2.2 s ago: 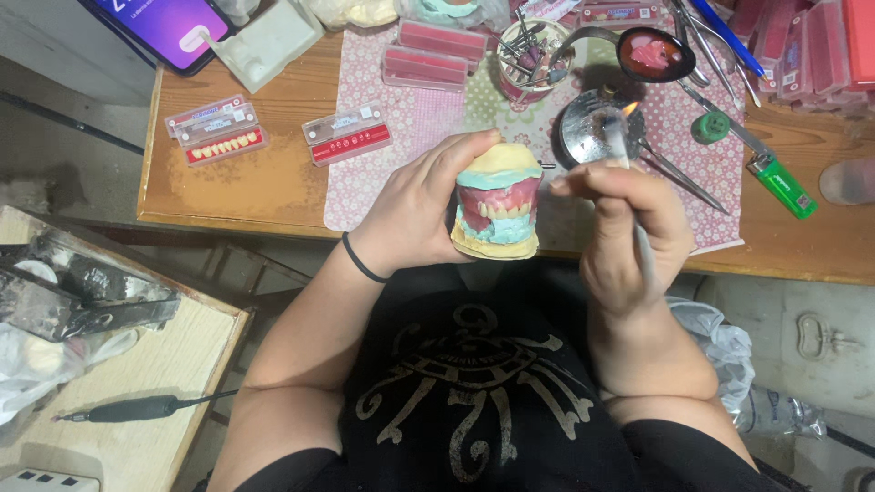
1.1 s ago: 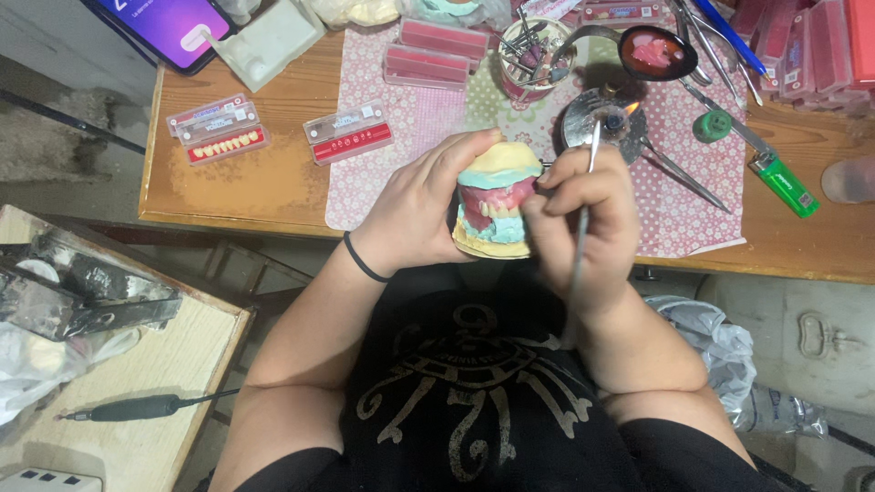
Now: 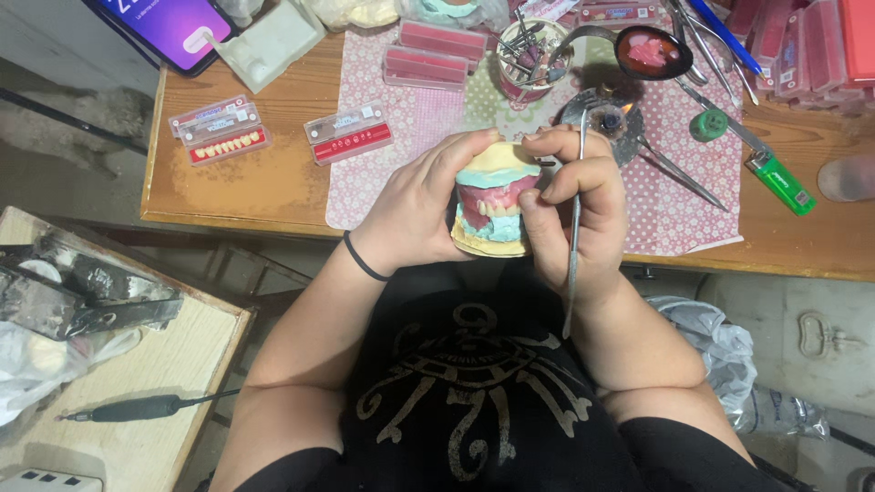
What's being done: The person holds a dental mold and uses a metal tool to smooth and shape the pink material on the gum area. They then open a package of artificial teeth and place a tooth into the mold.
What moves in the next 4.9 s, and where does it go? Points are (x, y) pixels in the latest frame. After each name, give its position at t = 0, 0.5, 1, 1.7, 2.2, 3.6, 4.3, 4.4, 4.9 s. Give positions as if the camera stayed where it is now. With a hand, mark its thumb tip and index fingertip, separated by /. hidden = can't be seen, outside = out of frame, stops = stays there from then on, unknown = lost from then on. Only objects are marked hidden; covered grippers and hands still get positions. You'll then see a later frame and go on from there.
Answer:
dental mold on hinged articulator: (495, 201) (494, 201) (494, 202) (496, 202) (490, 191) (523, 182) stops
thin metal carving tool: (576, 223) (570, 231) (587, 255) (745, 244) (751, 142) hidden (713, 86) stops
metal wax spatula: (682, 175) (682, 175) (682, 175) (682, 175) (682, 175) (717, 137) (735, 121) (706, 129) (661, 169)
left hand: (500, 255)/(491, 134) (501, 255)/(492, 134) (500, 254)/(493, 136) (505, 251)/(489, 142) (496, 244)/(476, 127) (523, 264)/(498, 125) (534, 254)/(497, 126) (535, 255)/(497, 128) (529, 267)/(497, 136)
right hand: (524, 191)/(550, 202) (527, 184)/(537, 205) (521, 229)/(551, 260) (713, 189)/(719, 130) (723, 168)/(752, 159) (736, 133)/(723, 132) (774, 120)/(745, 114) (749, 130)/(719, 128) (711, 160)/(684, 167)

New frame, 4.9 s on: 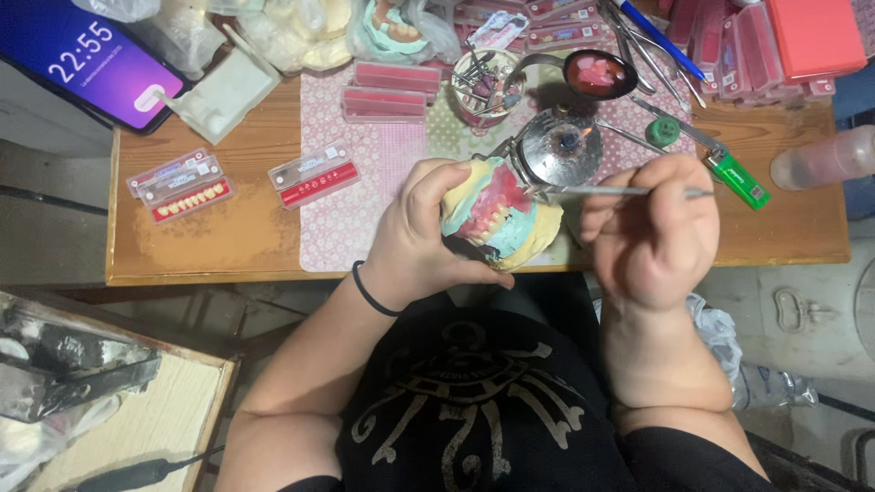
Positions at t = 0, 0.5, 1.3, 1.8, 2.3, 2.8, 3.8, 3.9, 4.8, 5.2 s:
metal wax spatula: (622, 191) (585, 244) (677, 121) (603, 223) (598, 230) (602, 227) (626, 197) (597, 220) (571, 240) (585, 214)
right hand: (667, 181)/(643, 188) (612, 252)/(594, 245) (706, 114)/(684, 117) (629, 232)/(612, 222) (621, 246)/(600, 231) (636, 246)/(611, 231) (657, 204)/(638, 195) (627, 231)/(610, 221) (590, 251)/(572, 239) (612, 226)/(596, 217)

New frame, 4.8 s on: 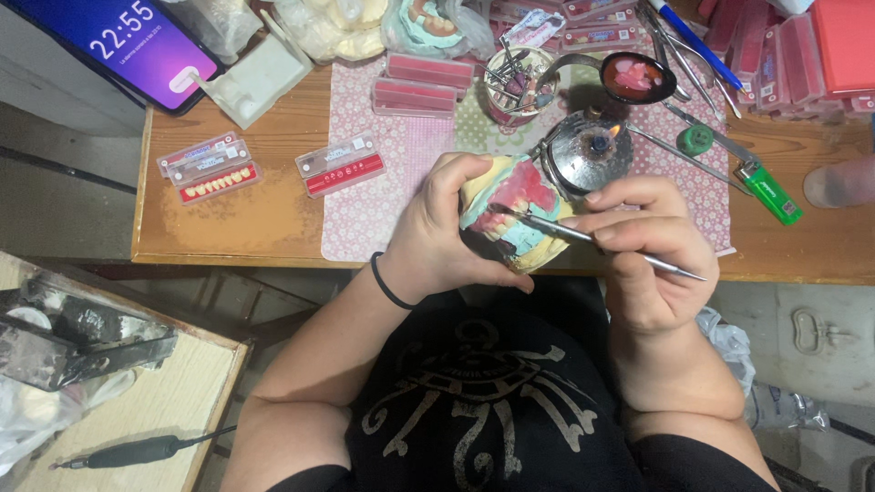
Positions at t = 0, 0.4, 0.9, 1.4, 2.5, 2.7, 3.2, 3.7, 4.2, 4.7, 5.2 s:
metal wax spatula: (602, 242) (617, 216) (718, 128) (657, 203) (660, 220) (639, 233) (622, 225) (731, 138) (705, 167) (621, 239) (645, 218)
left hand: (528, 294)/(482, 166) (528, 291)/(489, 166) (539, 286)/(496, 155) (536, 282)/(496, 152) (538, 282)/(502, 157) (538, 285)/(495, 161) (533, 291)/(482, 166) (534, 274)/(481, 152) (536, 272)/(482, 155) (536, 269)/(481, 153) (535, 278)/(481, 153)
right hand: (621, 255)/(601, 242) (645, 230)/(628, 221) (746, 123)/(729, 127) (688, 213)/(668, 201) (690, 225)/(664, 218) (672, 250)/(641, 233) (652, 254)/(618, 222) (759, 133)/(739, 132) (732, 169)/(716, 160) (647, 260)/(626, 242) (677, 246)/(658, 226)

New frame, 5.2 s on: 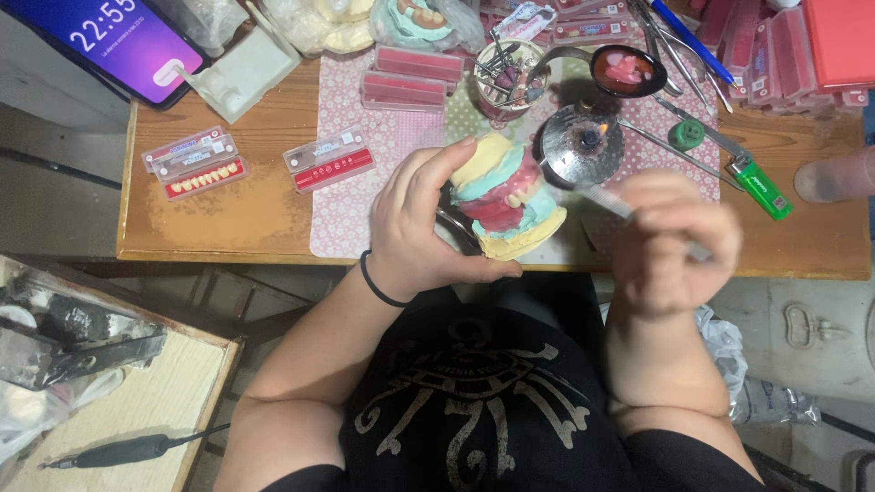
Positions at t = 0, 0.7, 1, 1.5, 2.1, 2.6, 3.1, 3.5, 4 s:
dental mold on hinged articulator: (505, 197) (522, 193) (518, 192) (512, 192) (505, 195) stops
metal wax spatula: (632, 213) (715, 125) (644, 194) (619, 211) (605, 228) (613, 221) (710, 127) (702, 154) (612, 220)
left hand: (523, 274)/(466, 148) (552, 264)/(484, 145) (549, 263)/(483, 144) (541, 262)/(480, 143) (538, 266)/(474, 146) (540, 272)/(477, 150) (532, 272)/(470, 151) stops
right hand: (663, 241)/(644, 221) (741, 123)/(722, 124) (676, 207)/(655, 194) (651, 230)/(633, 217) (630, 252)/(606, 231) (640, 241)/(609, 220) (734, 121)/(712, 122) (728, 150)/(703, 145) (644, 239)/(618, 222)

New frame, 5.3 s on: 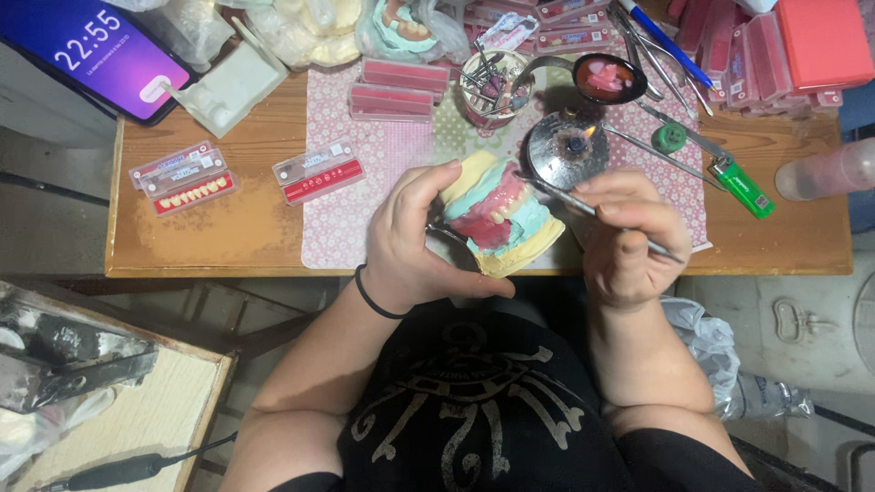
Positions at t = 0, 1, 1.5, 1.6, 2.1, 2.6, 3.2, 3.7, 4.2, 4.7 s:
dental mold on hinged articulator: (499, 213) (494, 206) (481, 216) (472, 211) (452, 215) (455, 229) (454, 229) (454, 219) (448, 200) (458, 218)
metal wax spatula: (602, 216) (735, 145) (742, 177) (700, 178) (640, 188) (653, 235) stops
empty clear tooth case with red strip: (317, 171) (317, 171) (317, 171) (317, 171) (317, 171) (317, 171) (317, 171) (317, 171) (317, 171) (366, 145)
left hand: (514, 294)/(449, 172) (502, 275)/(456, 162) (485, 272)/(456, 170) (466, 263)/(447, 163) (430, 268)/(432, 165) (440, 273)/(450, 183) (442, 276)/(446, 182) (444, 275)/(444, 168) (441, 266)/(399, 131) (368, 178)/(329, 116)
right hand: (629, 242)/(606, 217) (718, 141)/(720, 137) (708, 240)/(725, 150) (667, 198)/(683, 180) (650, 191)/(655, 183) (490, 292)/(510, 194) (482, 286)/(504, 194) (485, 281)/(502, 182) (479, 269)/(501, 162) (554, 246)/(584, 158)

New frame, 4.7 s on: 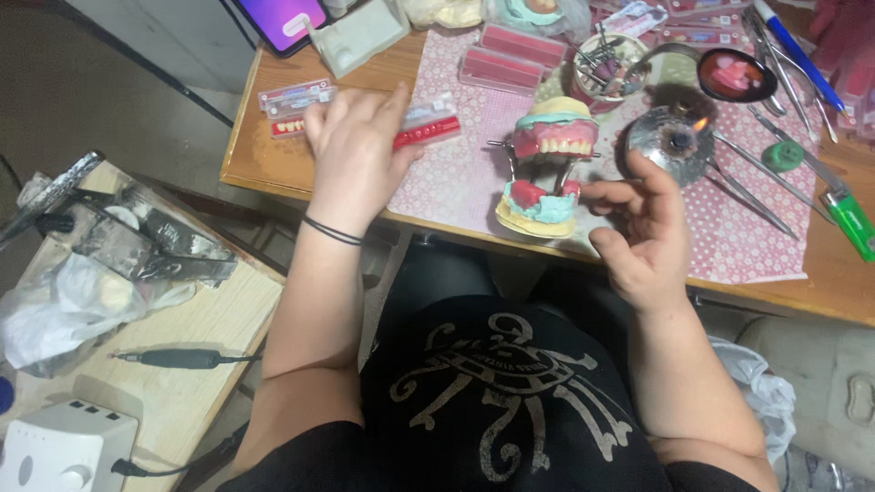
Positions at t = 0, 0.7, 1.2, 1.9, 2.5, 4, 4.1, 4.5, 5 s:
empty clear tooth case with red strip: (422, 123) (629, 261) (655, 182) hidden hidden hidden hidden hidden hidden
clear case of artificial teeth: (290, 120) (290, 120) (290, 120) (290, 120) (254, 145) (390, 144) stops
clear case of artificial teeth: (294, 97) (294, 97) (294, 97) (294, 97) (251, 124) (309, 218) (317, 207) (264, 162) (309, 148)
left hand: (421, 152)/(403, 85) (591, 272)/(604, 244) (540, 223)/(558, 188) (371, 261)/(338, 262) (251, 176)/(218, 126) (332, 239)/(314, 202) (331, 232)/(300, 172) (280, 189)/(233, 137) (364, 173)/(315, 110)
right hand: (595, 234)/(633, 162) (609, 274)/(622, 241) (674, 204)/(710, 152) (550, 272)/(559, 246) (561, 276)/(553, 251) (338, 200)/(333, 208) (347, 185)/(353, 156) (374, 204)/(390, 156) (679, 231)/(680, 242)

